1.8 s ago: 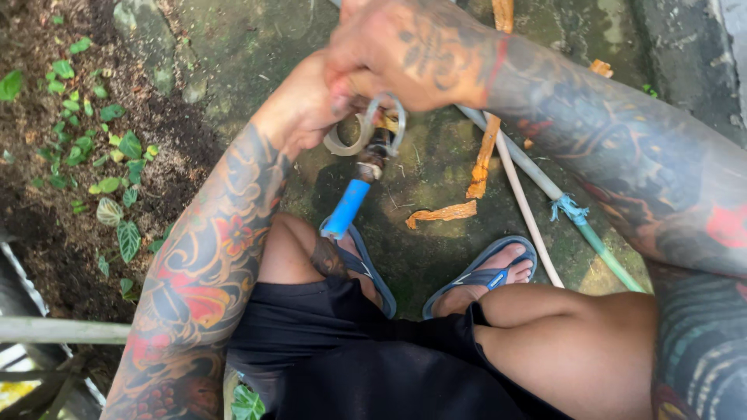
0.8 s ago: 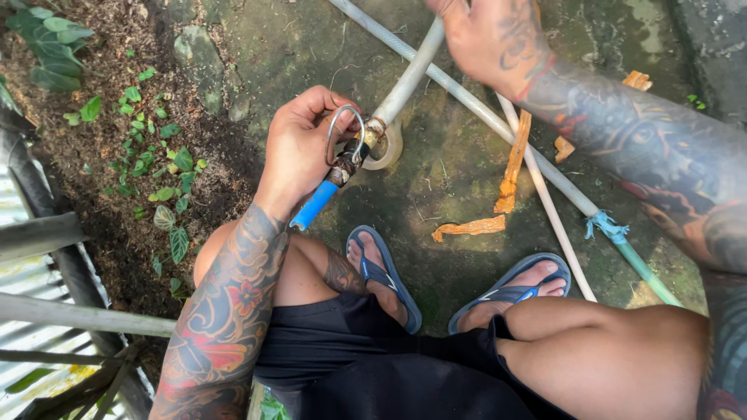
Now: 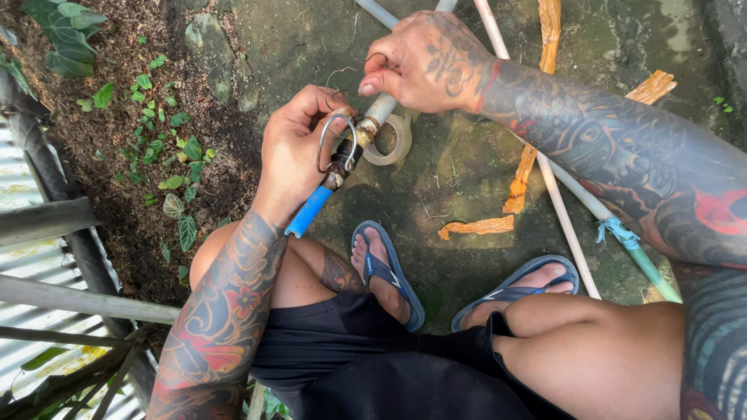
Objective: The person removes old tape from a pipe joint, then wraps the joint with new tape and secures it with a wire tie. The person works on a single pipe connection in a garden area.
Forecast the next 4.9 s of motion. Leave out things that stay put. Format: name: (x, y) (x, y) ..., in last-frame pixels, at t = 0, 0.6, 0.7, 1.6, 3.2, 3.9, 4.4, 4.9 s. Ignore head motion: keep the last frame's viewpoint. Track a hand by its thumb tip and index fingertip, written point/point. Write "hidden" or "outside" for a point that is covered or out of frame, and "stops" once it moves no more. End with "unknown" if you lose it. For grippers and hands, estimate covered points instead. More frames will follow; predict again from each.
grey hose with blue pipe tip and metal hook: (358, 140) (353, 125) (354, 125) (393, 118) (434, 127) (448, 130) (450, 138) (489, 127)
thin dark tie wire: (344, 79) (365, 106) (366, 104) (389, 53) hidden (516, 62) hidden hidden
left hand: (348, 116)/(345, 115) (333, 94)/(332, 102) (331, 90)/(331, 98) (383, 67)/(380, 71) (447, 65)/(436, 62) (452, 71)/(452, 74) (469, 78)/(462, 80) (469, 75)/(460, 102)
right hand: (366, 90)/(382, 78) (381, 82)/(387, 79) (388, 86)/(390, 84) (385, 75)/(393, 70) (471, 67)/(469, 72) (479, 77)/(464, 77) (501, 68)/(491, 70) (509, 59)/(506, 64)

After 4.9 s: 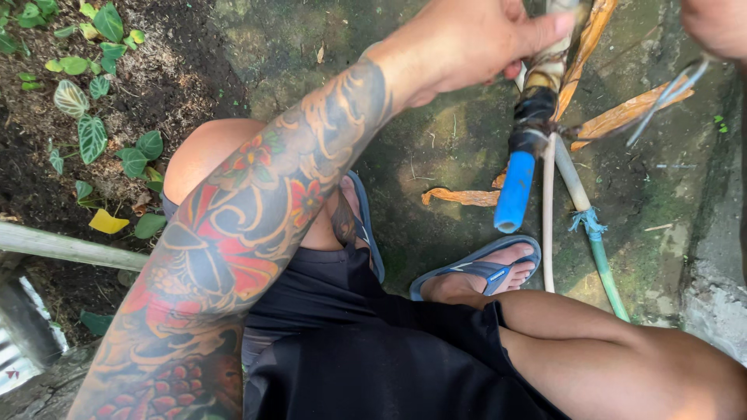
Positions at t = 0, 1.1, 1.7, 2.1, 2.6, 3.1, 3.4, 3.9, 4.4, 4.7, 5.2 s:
grey hose with blue pipe tip and metal hook: (540, 91) hidden (502, 96) (685, 98) (704, 83) (670, 19) outside outside outside outside (465, 49)
thin dark tie wire: hidden hidden hidden (692, 59) outside outside outside outside outside outside outside

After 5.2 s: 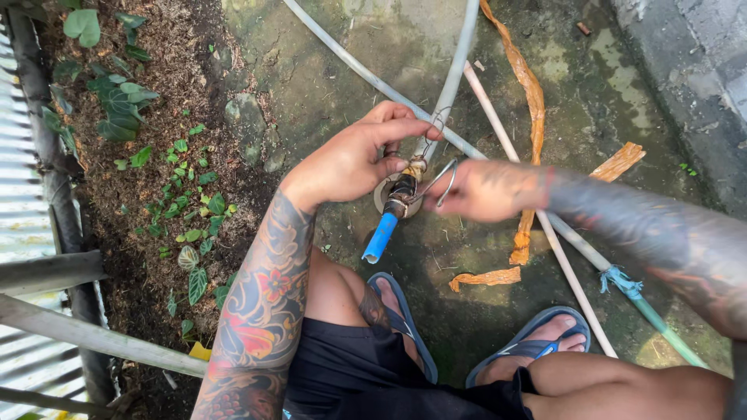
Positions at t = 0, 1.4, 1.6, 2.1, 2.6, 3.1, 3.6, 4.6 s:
grey hose with blue pipe tip and metal hook: (410, 177) (429, 171) (455, 163) (440, 176) (432, 165) (445, 188) (447, 192) (430, 177)
thin dark tie wire: (434, 126) (431, 134) (456, 139) (446, 152) (436, 131) (465, 125) (461, 151) (452, 133)
left hand: (405, 164)/(439, 135) (412, 135)/(414, 135) (428, 132)/(426, 138) (458, 116)/(452, 126) (433, 115)/(437, 124) (451, 180)/(446, 174) (453, 187)/(440, 186) (452, 116)/(450, 123)
right hand: (440, 208)/(432, 202) (431, 126)/(426, 120) (458, 112)/(458, 112) (461, 179)/(453, 174) (431, 138)/(435, 129) (463, 93)/(470, 80) (455, 144)/(417, 104) (462, 191)/(472, 185)

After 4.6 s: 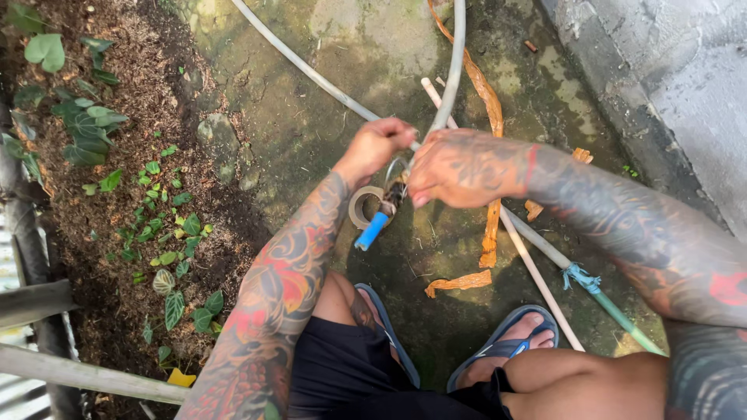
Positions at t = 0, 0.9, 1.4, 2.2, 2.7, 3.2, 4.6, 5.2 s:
grey hose with blue pipe tip and metal hook: (399, 190) (403, 166) (393, 164) (389, 156) (411, 190) (410, 163) (416, 146) (387, 206)
thin dark tie wire: (414, 149) (400, 136) (393, 127) (399, 139) (410, 152) (402, 126) hidden hidden
left hand: (415, 133)/(414, 139) (387, 150)/(392, 137) (403, 139)/(410, 139) (378, 115)/(385, 126) (423, 139)/(428, 142) (392, 147)/(401, 144) (385, 185)/(391, 179) (445, 237)/(450, 242)
right hand: (424, 203)/(434, 197) (404, 126)/(409, 122) (388, 107)/(391, 92) (410, 119)/(407, 121) (390, 159)/(388, 167) (374, 111)/(377, 108) (413, 177)/(394, 173) (412, 212)/(407, 215)

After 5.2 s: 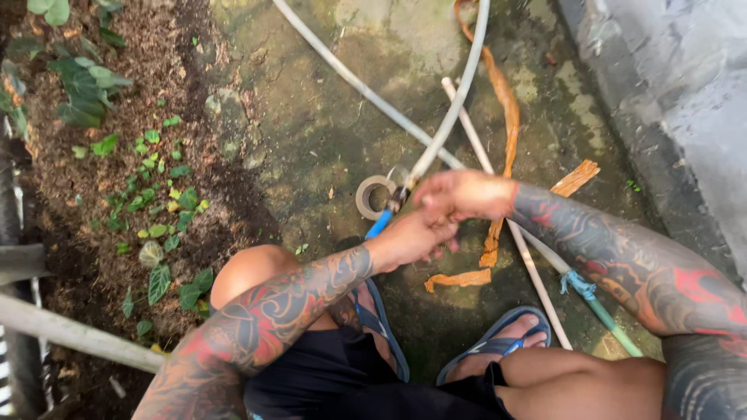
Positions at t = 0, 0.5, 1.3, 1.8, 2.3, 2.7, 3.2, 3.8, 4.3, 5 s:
grey hose with blue pipe tip and metal hook: (403, 192) (397, 146) (398, 76) (375, 82) (424, 139) (440, 160) (454, 191) (434, 198) (443, 175) (466, 172)
thin dark tie wire: hidden (403, 156) (381, 102) (388, 89) (426, 123) (444, 130) (460, 158) (457, 131) (457, 133) (463, 124)
left hand: (458, 229)/(461, 234) (402, 206)/(392, 190) (368, 76)/(363, 57) (325, 84)/(331, 73) (397, 181)/(403, 158) (425, 211)/(430, 185) (421, 237)/(438, 213) (458, 136)/(462, 139) (413, 116)/(420, 116) (450, 135)/(462, 130)
right hand: (427, 201)/(421, 204) (406, 168)/(400, 168) (388, 131)/(367, 133) (405, 142)/(389, 139) (424, 111)/(422, 101) (459, 124)/(432, 74) (465, 125)/(463, 114) (464, 113)/(474, 106) (493, 88)/(502, 88) (420, 87)/(424, 84)

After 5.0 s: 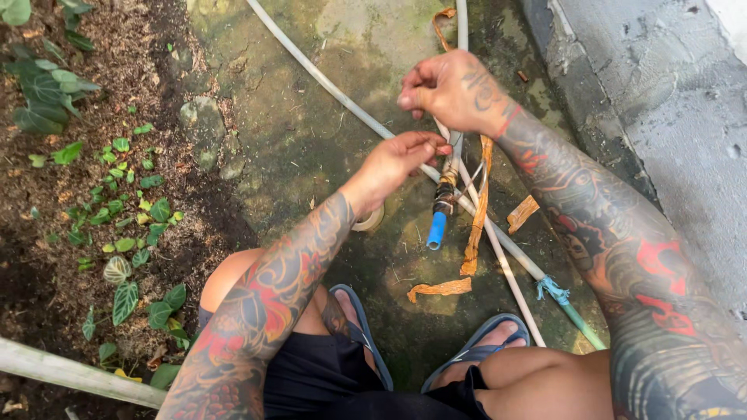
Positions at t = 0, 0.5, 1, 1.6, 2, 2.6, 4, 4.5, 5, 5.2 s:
grey hose with blue pipe tip and metal hook: (447, 183) (413, 192) (400, 197) (411, 189) (395, 185) (392, 191) (400, 134) (410, 154) (372, 141) (387, 146)
thin dark tie wire: (444, 138) (429, 152) (425, 152) (420, 152) (414, 155) (397, 168) (417, 119) (415, 139) (382, 125) (398, 122)
left hand: (432, 148)/(443, 143) (406, 143)/(410, 152) (398, 144)/(402, 138) (406, 150)/(419, 157) (395, 141)/(405, 152) (413, 154)/(431, 167) (371, 90)/(387, 90) (392, 113)/(399, 107) (361, 91)/(369, 97) (375, 104)/(378, 104)
right hand: (403, 102)/(407, 99) (435, 140)/(425, 117) (387, 177)/(383, 164) (388, 123)/(394, 112) (435, 163)/(412, 92) (367, 155)/(364, 151) (437, 133)/(447, 128) (365, 179)/(358, 165) (400, 147)/(390, 141) (412, 81)/(405, 92)

